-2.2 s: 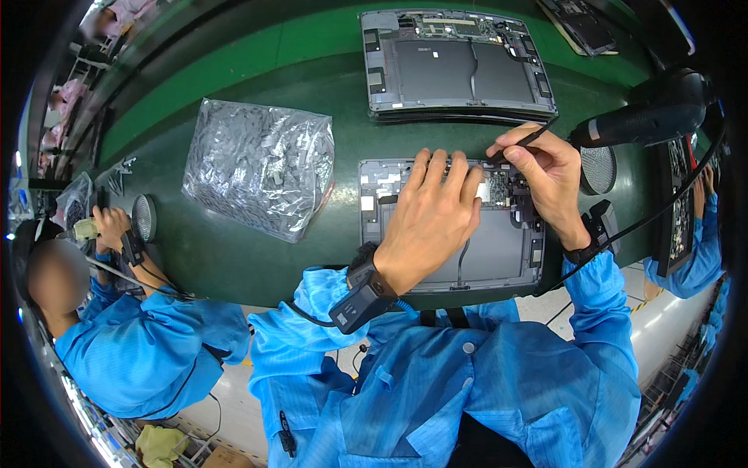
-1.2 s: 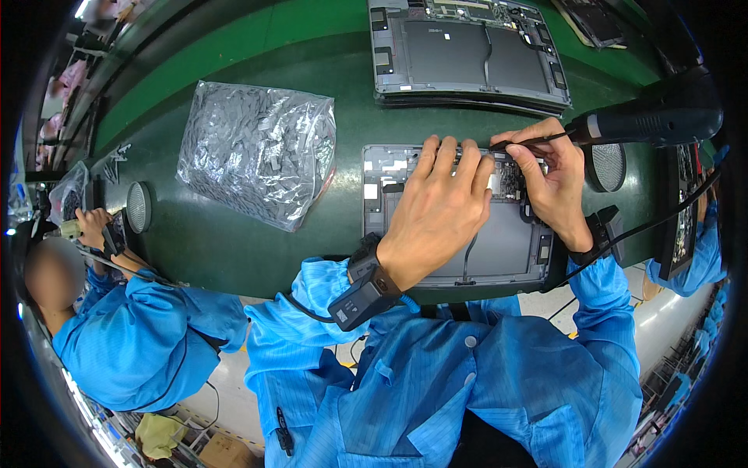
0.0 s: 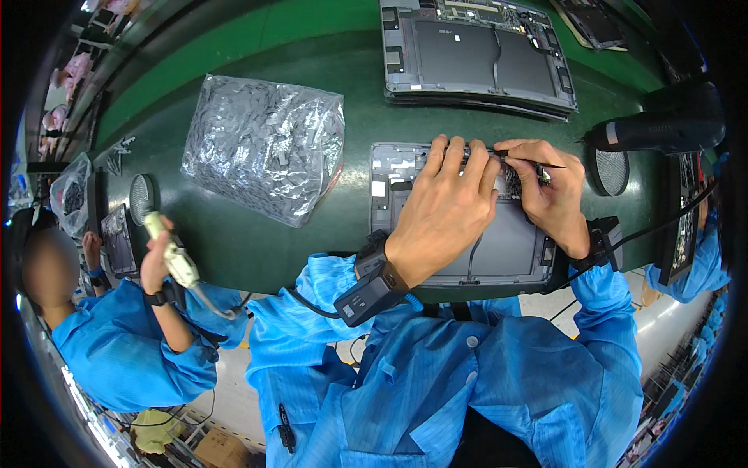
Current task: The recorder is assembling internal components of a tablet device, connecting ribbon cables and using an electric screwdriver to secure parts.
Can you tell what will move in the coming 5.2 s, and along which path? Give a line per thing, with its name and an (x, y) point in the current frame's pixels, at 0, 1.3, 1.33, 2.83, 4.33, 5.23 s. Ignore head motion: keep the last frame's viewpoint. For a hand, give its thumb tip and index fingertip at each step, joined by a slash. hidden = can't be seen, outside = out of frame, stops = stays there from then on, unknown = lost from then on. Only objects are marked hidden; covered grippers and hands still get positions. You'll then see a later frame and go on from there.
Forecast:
open gray tablet chassis: (462, 215) (460, 221) (460, 220) (458, 218) (423, 205) outside
open gray tablet chassis: (594, 21) (594, 21) (594, 21) (594, 21) (594, 21) (543, 8)
thin black pry tool: (528, 160) (592, 201) stops
left hand: (488, 194)/(490, 161) (481, 197)/(489, 168) (481, 196)/(489, 168) (484, 191)/(493, 162) (340, 206)/(305, 160) outside
right hand: (514, 156)/(512, 153) (510, 167)/(512, 157) (510, 167)/(512, 155) (511, 173)/(510, 162) (517, 225)/(530, 182) (580, 16)/(593, 17)

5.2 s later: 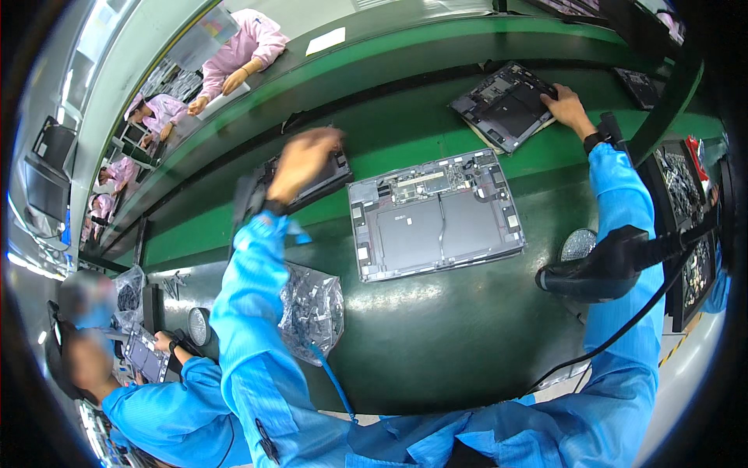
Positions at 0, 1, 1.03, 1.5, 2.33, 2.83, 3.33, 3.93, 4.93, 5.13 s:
open gray tablet chassis: (298, 178) (268, 206) stops
open gray tablet chassis: (506, 105) (385, 305) (399, 324) (443, 350) (436, 358) (442, 352) (437, 355) (444, 351) stops
left hand: (334, 137)/(337, 136) (296, 342)/(282, 323) (315, 352)/(301, 334) (362, 348)/(352, 334) (335, 293)/(326, 284) (333, 286)/(330, 284) (320, 288)/(315, 287) (435, 346)/(432, 341) (471, 341)/(462, 342) (476, 344)/(473, 330)
right hand: (541, 93)/(554, 83) (502, 381)/(524, 307) (497, 389)/(523, 313) (506, 374)/(536, 330) (511, 349)/(519, 329) (512, 329)/(511, 326) (490, 336)/(490, 335) (458, 353)/(450, 352) (516, 317)/(515, 310) (511, 316)/(509, 310)

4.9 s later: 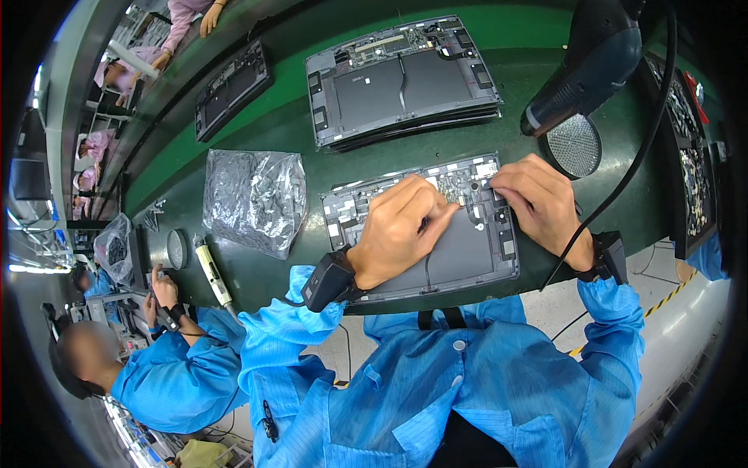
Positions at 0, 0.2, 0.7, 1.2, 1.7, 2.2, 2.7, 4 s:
black electric screwdriver: (583, 70) (583, 70) (583, 70) (564, 74) (660, 110) (643, 100) (638, 98) (550, 106)
left hand: (450, 216)/(438, 213) (456, 221)/(450, 198) (453, 227)/(464, 191) (458, 228)/(478, 194) (440, 230)/(463, 195) (436, 231)/(462, 196) (437, 232)/(463, 196) (457, 225)/(470, 191)
right hand: (502, 192)/(499, 180) (495, 190)/(491, 178) (491, 202)/(484, 188) (557, 116)/(543, 39) (647, 83)/(636, 73) (626, 75)/(614, 77) (618, 73)/(608, 76) (482, 117)/(466, 109)

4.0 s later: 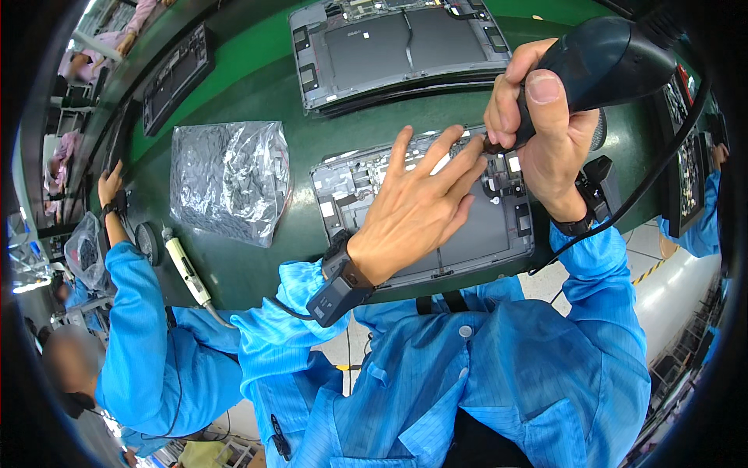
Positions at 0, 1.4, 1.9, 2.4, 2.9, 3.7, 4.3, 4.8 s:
black electric screwdriver: (584, 77) (647, 82) (644, 78) (637, 76) (620, 99) (604, 98) (604, 112) (599, 109)
left hand: (465, 199)/(481, 162) (443, 206)/(470, 170) (442, 208)/(472, 170) (449, 207)/(474, 171) (456, 200)/(486, 167) (461, 204)/(490, 165) stops
right hand: (538, 77)/(505, 67) (629, 57)/(618, 57) (619, 51)/(611, 54) (616, 52)/(607, 51) (579, 86)/(562, 89) (568, 86)/(545, 81) (560, 100)/(543, 91) (551, 95)/(539, 87)

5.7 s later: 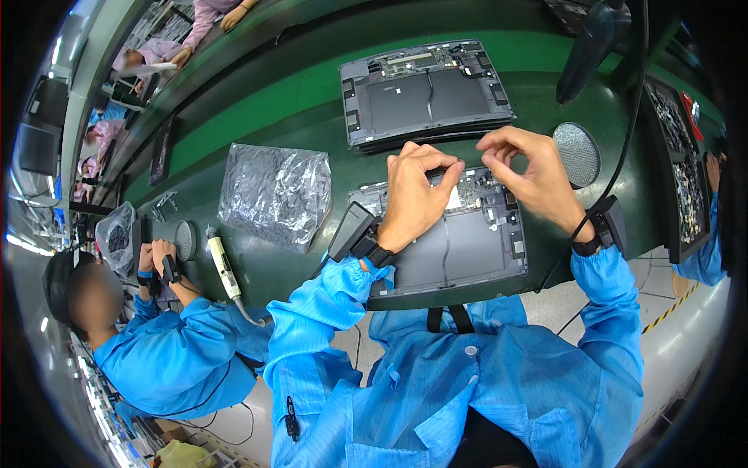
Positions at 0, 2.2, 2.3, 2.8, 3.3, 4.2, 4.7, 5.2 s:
thin black pry tool: hidden hidden hidden (563, 198) (492, 200) (464, 161) (453, 170) (541, 196)
left hand: (459, 169)/(455, 164) (450, 208)/(447, 179) (451, 208)/(448, 179) (446, 211)/(449, 180) (444, 210)/(447, 180) (449, 211)/(450, 180) (449, 209)/(451, 179) (441, 213)/(441, 185)
right hand: (489, 160)/(485, 149) (461, 178)/(455, 170) (462, 179)/(456, 170) (579, 214)/(582, 202) (494, 202)/(484, 190) (464, 166)/(462, 165) (460, 171)/(460, 168) (545, 192)/(548, 178)

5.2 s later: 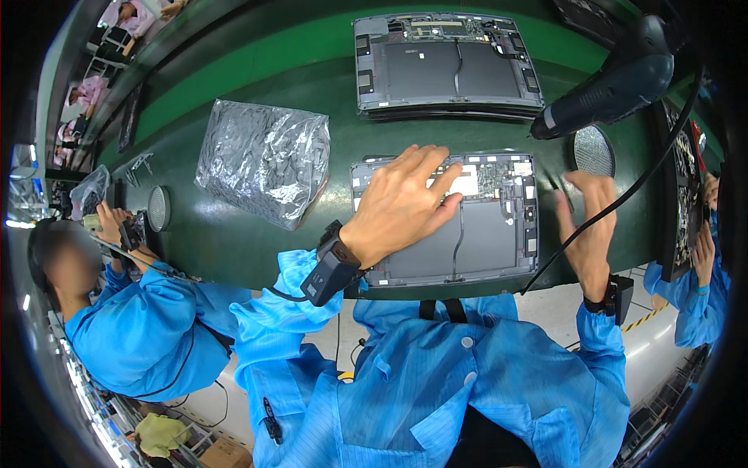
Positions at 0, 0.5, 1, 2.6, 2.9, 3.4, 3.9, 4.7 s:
open gray tablet chassis: (445, 220) (446, 222) (446, 223) (447, 226) (446, 223) (447, 225) (424, 218) (302, 19)
left hand: (452, 197)/(457, 167) (450, 199)/(462, 169) (453, 199)/(464, 165) (456, 200)/(472, 168) (455, 197)/(473, 165) (439, 191)/(450, 174) (348, 219)/(316, 175) (248, 32)/(239, 26)
right hand: (563, 192)/(571, 179) (482, 177)/(479, 161) (483, 168)/(484, 161) (494, 174)/(490, 165) (522, 177)/(494, 163) (500, 180)/(490, 165) (504, 229)/(517, 193) (620, 144)/(617, 138)

